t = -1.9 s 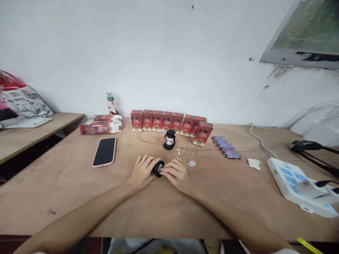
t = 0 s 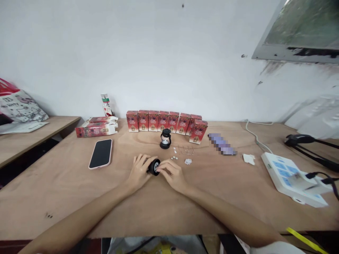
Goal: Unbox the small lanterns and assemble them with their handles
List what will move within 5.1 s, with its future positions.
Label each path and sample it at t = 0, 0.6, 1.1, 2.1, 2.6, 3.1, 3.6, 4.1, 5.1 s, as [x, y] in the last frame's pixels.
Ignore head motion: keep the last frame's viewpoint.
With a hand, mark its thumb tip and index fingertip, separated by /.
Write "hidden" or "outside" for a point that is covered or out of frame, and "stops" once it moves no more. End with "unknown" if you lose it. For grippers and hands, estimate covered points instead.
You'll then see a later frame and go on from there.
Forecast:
small black lantern: [153, 167] [152, 150] [146, 138] [149, 135] stops
red lantern carton: [198, 132] [198, 132] [198, 132] [198, 132] [198, 132] [198, 132] [199, 132] [167, 149] [156, 157]
left hand: [153, 167]/[157, 159] [164, 152]/[166, 151] [152, 145]/[156, 146] [167, 142]/[170, 140] [169, 142]/[174, 137] [156, 153]/[156, 150] [154, 162]/[156, 160] [154, 159]/[154, 147] [151, 156]/[148, 149]
right hand: [159, 168]/[157, 172] [165, 160]/[168, 162] [171, 155]/[171, 157] [167, 155]/[165, 157] unknown

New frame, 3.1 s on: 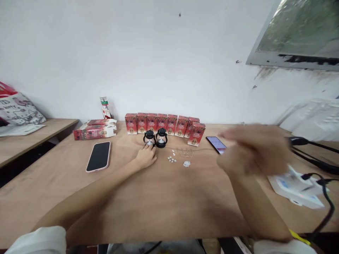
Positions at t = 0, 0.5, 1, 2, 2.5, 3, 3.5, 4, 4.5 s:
red lantern carton: [196, 134] [197, 135] [166, 151] [154, 160] [154, 159] [154, 158] [156, 158] [147, 146] [129, 141]
small red lantern: hidden hidden hidden hidden hidden hidden hidden [173, 132] [183, 135]
left hand: [155, 156]/[154, 153] [153, 165]/[155, 162] [152, 162]/[152, 150] [149, 158]/[146, 151] [146, 155]/[146, 150] [146, 156]/[144, 151] [151, 170]/[145, 150] [142, 158]/[138, 144] [131, 144]/[129, 143]
right hand: [217, 124]/[204, 126] [195, 131]/[199, 128] [181, 146]/[180, 136] [170, 158]/[168, 152] [180, 156]/[175, 149] [169, 160]/[168, 162] unknown

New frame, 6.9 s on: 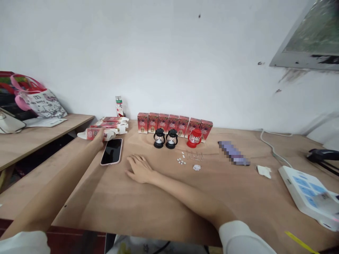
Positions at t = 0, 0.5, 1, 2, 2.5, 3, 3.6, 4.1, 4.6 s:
red lantern carton: [112, 135] [101, 138] [107, 135] stops
small red lantern: [194, 138] [194, 138] [195, 137] [197, 137] [168, 156] [158, 158] [161, 161] [158, 157] [150, 159]
phone in pink case: [112, 152] [118, 151] [119, 154] stops
thin wire lantern handle: hidden hidden hidden hidden hidden [166, 155] [179, 160] [212, 155] [207, 158]
right hand: [126, 172]/[126, 159] [122, 177]/[119, 161] [179, 138]/[178, 129] [196, 140]/[196, 142] [180, 157]/[177, 157] [169, 161]/[168, 161] [177, 153]/[177, 156] [215, 149]/[215, 151] [207, 160]/[206, 163]

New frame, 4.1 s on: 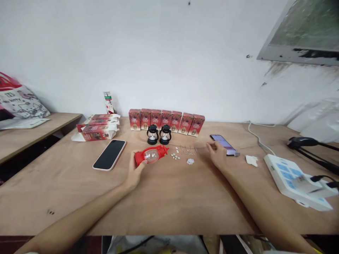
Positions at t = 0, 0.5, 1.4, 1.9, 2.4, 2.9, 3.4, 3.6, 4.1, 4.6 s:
small red lantern: [151, 155] [142, 158] [152, 166] [150, 162] [151, 163] [152, 166] [153, 170] [150, 163] [152, 164] [152, 167]
small white battery cover: hidden [139, 156] [153, 166] [152, 162] [153, 162] [155, 166] [158, 171] [169, 162] [188, 161] [188, 161]
left hand: [147, 158]/[141, 154] [150, 159]/[141, 151] [154, 168]/[156, 157] [154, 166]/[153, 156] [154, 166]/[154, 155] [155, 169]/[157, 157] [155, 170]/[157, 162] [153, 166]/[154, 156] [153, 167]/[155, 157] [156, 170]/[157, 159]
right hand: [207, 143]/[207, 145] [199, 154]/[199, 157] [157, 169]/[153, 170] [174, 143]/[174, 146] [174, 146]/[174, 149] [158, 164]/[157, 166] [160, 165]/[159, 170] [170, 157]/[169, 163] [187, 156]/[186, 158] [158, 169]/[155, 171]

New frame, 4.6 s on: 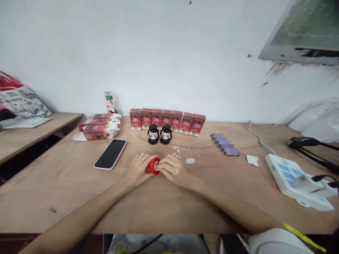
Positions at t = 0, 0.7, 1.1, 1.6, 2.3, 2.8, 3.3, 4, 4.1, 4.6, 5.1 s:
small red lantern: [153, 166] [154, 171] [154, 170] [154, 162] [148, 145] [128, 129] [135, 127] [140, 133] stops
left hand: [157, 169]/[158, 158] [157, 172]/[160, 163] [157, 173]/[160, 162] [154, 167]/[157, 157] [157, 150]/[158, 150] [140, 133]/[140, 134] [142, 135]/[144, 137] outside/[146, 253] unknown
right hand: [159, 168]/[156, 170] [159, 172]/[159, 175] [160, 172]/[159, 175] [160, 164]/[157, 164] [163, 160]/[160, 160] [166, 176]/[163, 178] [174, 161]/[172, 162] [176, 147]/[171, 147] [188, 129]/[184, 129] [195, 125]/[197, 114] [199, 118]/[203, 110]

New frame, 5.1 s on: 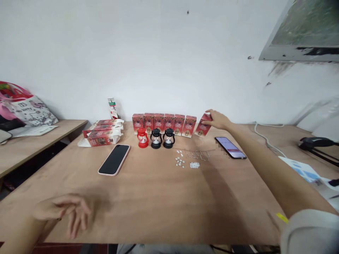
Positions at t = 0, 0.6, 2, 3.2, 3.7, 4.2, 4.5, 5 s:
red lantern carton: [204, 125] [161, 155] [149, 150] [135, 154] [140, 157] [138, 158] [140, 161] [144, 173]
small gold lantern: hidden hidden [175, 144] [206, 139] stops
left hand: [57, 224]/[90, 217] [156, 164]/[154, 150] [142, 156]/[135, 147] [146, 168]/[149, 160] [149, 171]/[153, 163] [148, 168]/[151, 157] [154, 176]/[159, 167] [160, 193]/[160, 172]
right hand: [202, 121]/[205, 113] [178, 152]/[175, 136] [184, 140]/[182, 141] [159, 171]/[156, 166] [161, 167]/[164, 174] [162, 168]/[159, 171] [160, 175]/[150, 168] [166, 182]/[155, 182]

